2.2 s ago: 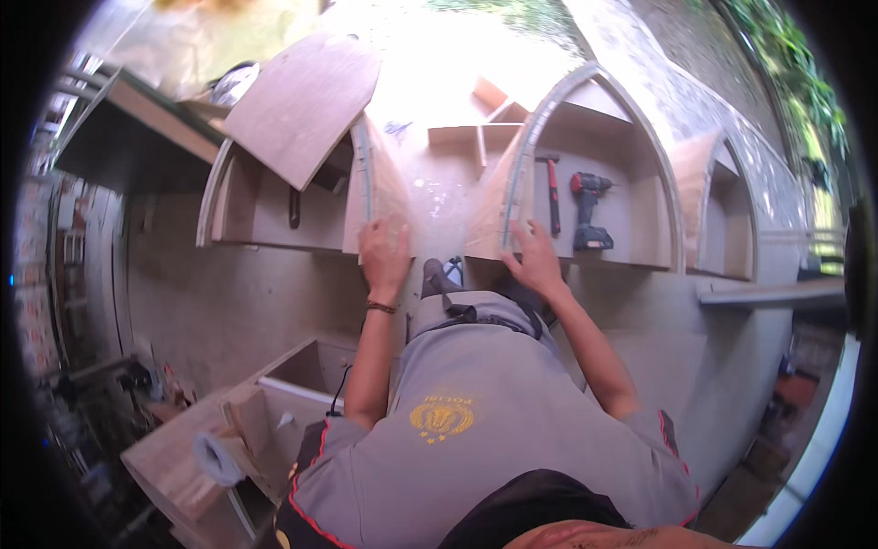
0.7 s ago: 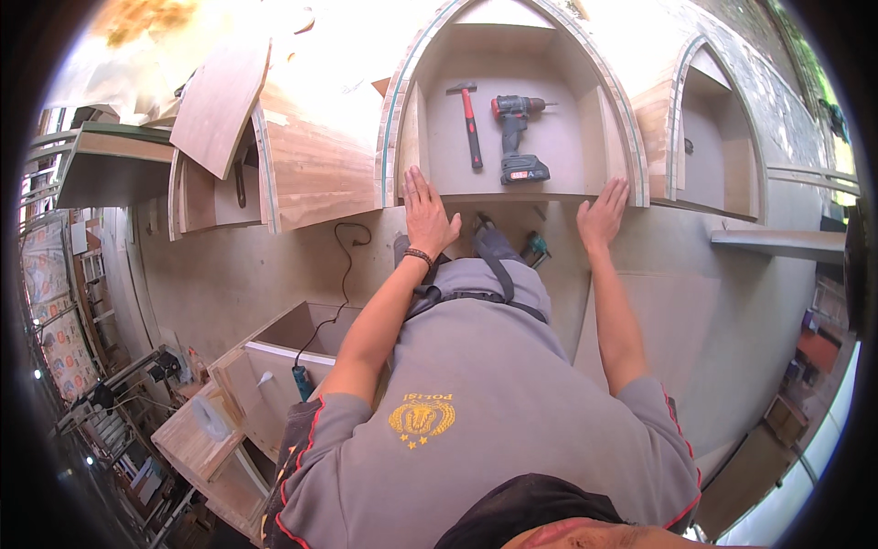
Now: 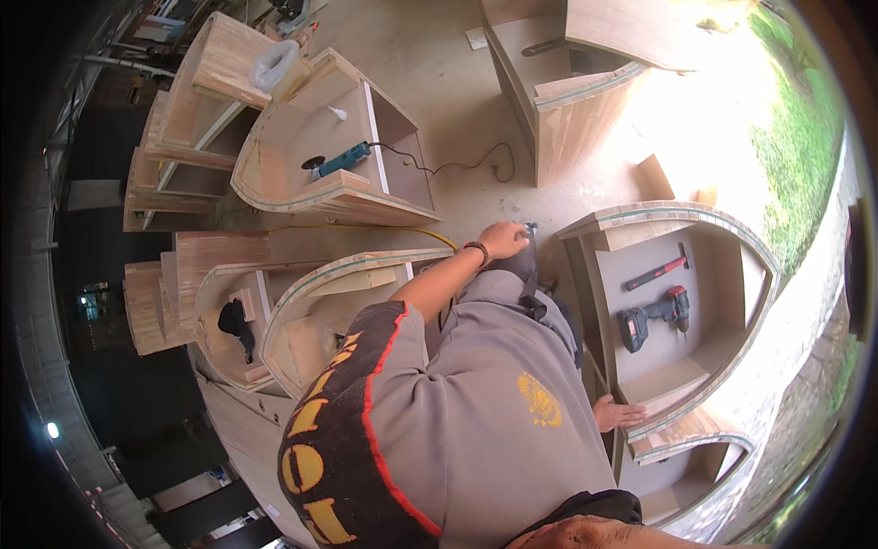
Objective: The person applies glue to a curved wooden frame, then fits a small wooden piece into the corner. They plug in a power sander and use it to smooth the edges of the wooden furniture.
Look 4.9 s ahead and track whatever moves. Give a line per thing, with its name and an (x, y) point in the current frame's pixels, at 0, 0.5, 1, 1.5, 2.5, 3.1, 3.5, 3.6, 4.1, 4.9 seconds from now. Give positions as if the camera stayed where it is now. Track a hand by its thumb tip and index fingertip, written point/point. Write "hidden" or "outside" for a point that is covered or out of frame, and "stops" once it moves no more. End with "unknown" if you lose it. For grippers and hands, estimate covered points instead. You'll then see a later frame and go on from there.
white glue bottle with long nozzle: (339, 113) (339, 113) (342, 124) (368, 105) (687, 222) (743, 325) (768, 302) (769, 300) (775, 294) (777, 293)
left hand: (527, 243)/(525, 235) (365, 131)/(364, 131) (340, 122)/(332, 127) (365, 105)/(365, 106) (687, 169)/(685, 180) (739, 255)/(752, 249) (732, 260)/(749, 259) stops
right hand: (612, 398)/(646, 408) (627, 405)/(656, 415) (597, 408)/(616, 418) (652, 354)/(678, 359) (657, 226)/(670, 222) (725, 326)/(723, 336) (753, 305)/(755, 315) (755, 304)/(758, 313) (761, 298)/(766, 305) (764, 298)/(768, 304)

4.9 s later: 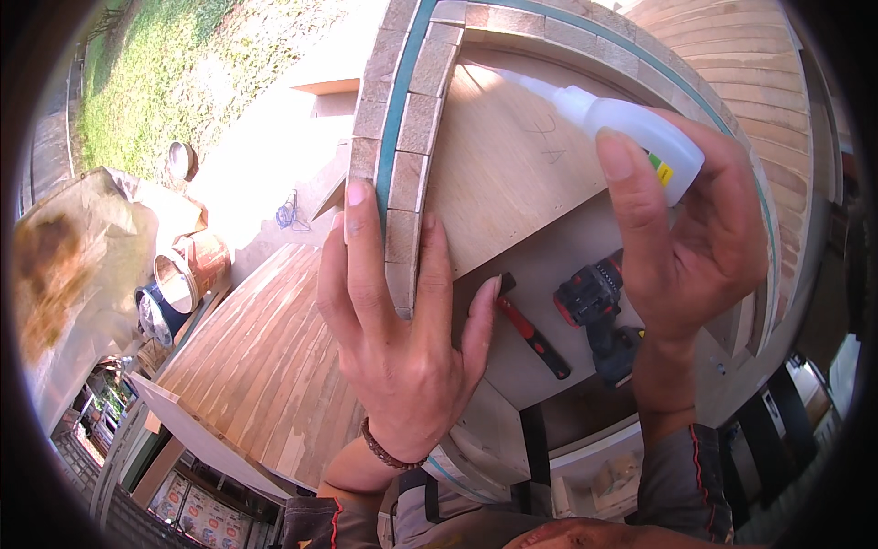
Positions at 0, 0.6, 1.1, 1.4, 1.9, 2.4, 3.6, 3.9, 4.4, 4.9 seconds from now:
white glue bottle with long nozzle: (639, 139) (642, 132) (650, 133) (661, 137) (663, 169) (624, 188) (612, 227) (605, 245) (611, 255) (684, 166)
right hand: (611, 148)/(636, 112) (614, 144)/(641, 103) (626, 140)/(652, 106) (639, 144)/(664, 111) (641, 187)/(666, 151) (599, 199)/(625, 163) (594, 243)/(611, 204) (587, 255)/(607, 219) (597, 265)/(621, 227) (667, 163)/(684, 154)

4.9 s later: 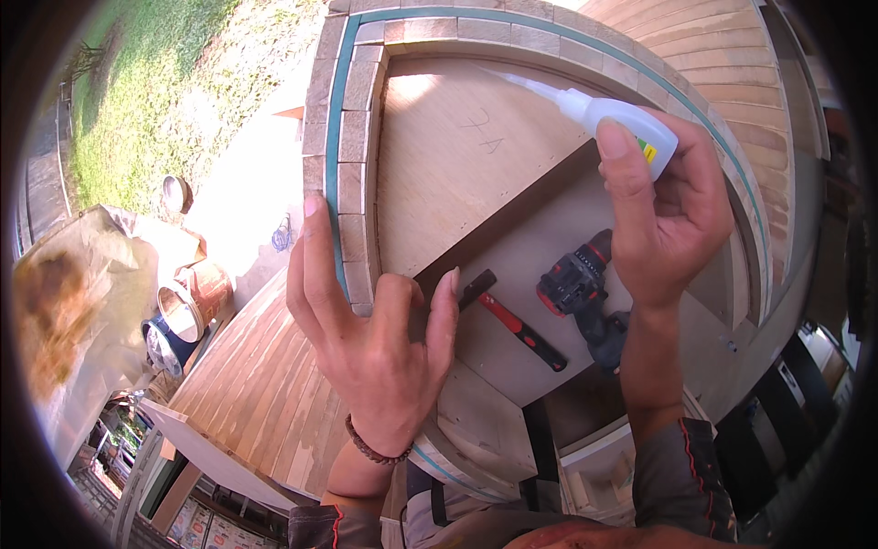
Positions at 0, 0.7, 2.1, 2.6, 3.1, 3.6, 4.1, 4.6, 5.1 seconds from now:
white glue bottle with long nozzle: (624, 130) hidden (671, 156) (679, 160) (699, 193) (746, 338) (779, 444) (692, 481) (661, 520)
left hand: (437, 278)/(404, 310) (437, 277)/(408, 300) (434, 272)/(403, 296) (431, 267)/(399, 298) (429, 260)/(392, 274) (419, 246)/(385, 209) (397, 281)/(352, 238) (512, 437)/(506, 419) (519, 429)/(514, 406)

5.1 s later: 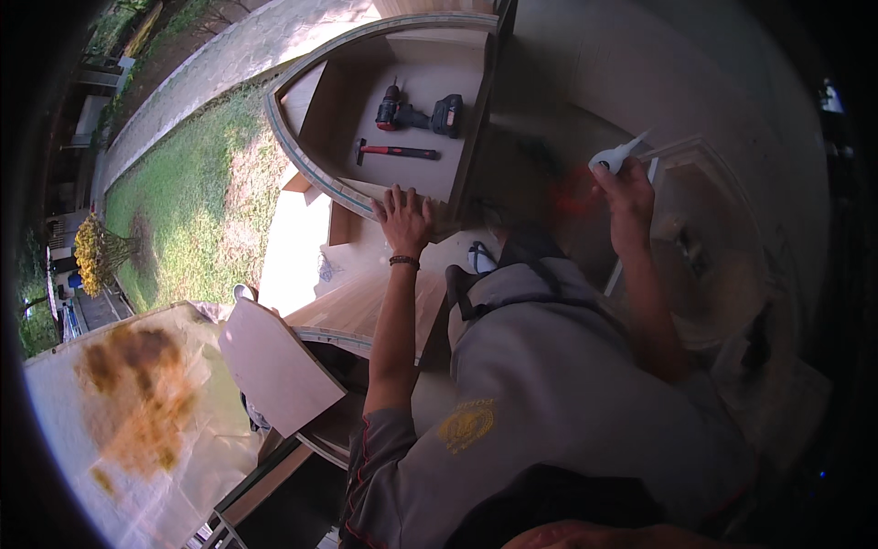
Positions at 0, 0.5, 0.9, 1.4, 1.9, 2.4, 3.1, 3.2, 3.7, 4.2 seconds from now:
white glue bottle with long nozzle: (612, 158) (679, 198) (696, 205) (684, 207) (685, 210) (694, 197) stops
left hand: (426, 202)/(410, 190) (419, 201)/(407, 195) (411, 207)/(402, 196) (452, 243)/(427, 229) (475, 200)/(450, 186) (526, 156)/(513, 138) (536, 64)/(529, 62) (527, 79)/(519, 83) (498, 102)/(498, 114) (544, 88)/(547, 100)
right hand: (599, 167)/(605, 157) (670, 198)/(676, 198) (687, 201)/(692, 204) (677, 204)/(683, 211) (678, 211)/(685, 212) (725, 221)/(727, 228) (618, 11)/(616, 10) outside unknown

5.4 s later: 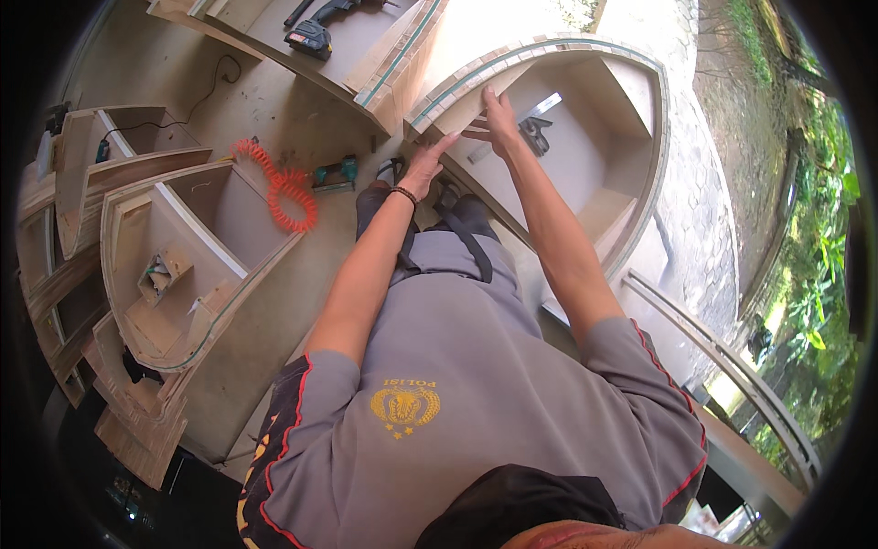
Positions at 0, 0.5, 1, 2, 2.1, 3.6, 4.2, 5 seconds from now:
left hand: (454, 136)/(440, 133) (437, 137)/(432, 130) (435, 138)/(430, 130) (420, 142)/(419, 135) (419, 142)/(418, 136) (428, 136)/(416, 136) (435, 134)/(431, 132) (413, 206)/(405, 210)
right hand: (486, 88)/(487, 89) (477, 91)/(491, 85) (473, 92)/(492, 87) (468, 97)/(489, 93) (468, 97)/(489, 93) (495, 102)/(491, 107) (461, 155)/(468, 128) (462, 143)/(470, 118)

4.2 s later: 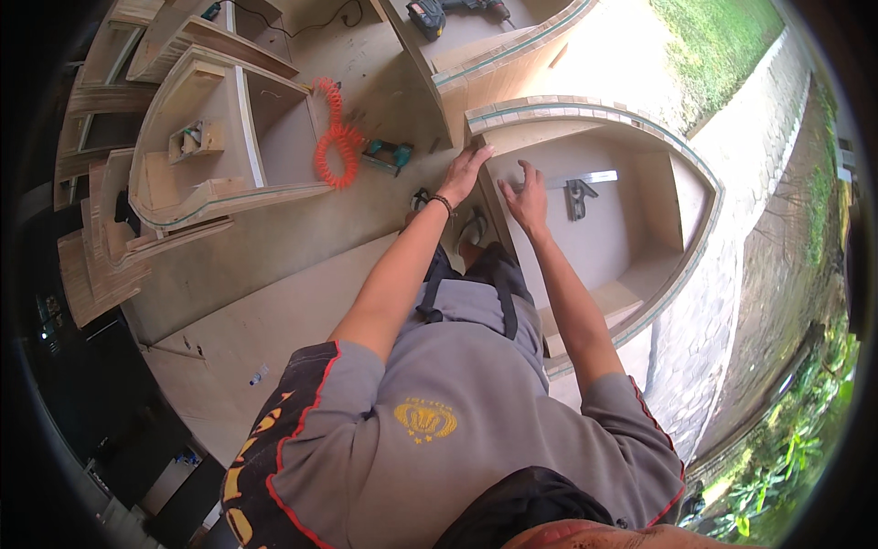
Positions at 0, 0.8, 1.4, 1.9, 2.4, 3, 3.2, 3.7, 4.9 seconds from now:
small thin rectangular wooden piece: hidden (438, 144) (438, 144) (438, 144) (434, 145) (435, 153) (435, 157) (474, 163) (490, 161)
left hand: (489, 148)/(487, 149) (437, 212)/(430, 214) (439, 149)/(432, 147) (434, 152)/(431, 150) (433, 147)/(432, 148) (431, 151)/(431, 152) (437, 159)/(434, 153) (475, 166)/(470, 149) (491, 156)/(483, 143)
right hand: (503, 183)/(521, 163) (510, 176)/(529, 158) (530, 169)/(548, 161) (499, 166)/(532, 160) (497, 165)/(531, 161) (495, 164)/(528, 157) (497, 165)/(530, 157) (497, 162)/(529, 154) (493, 172)/(504, 168)

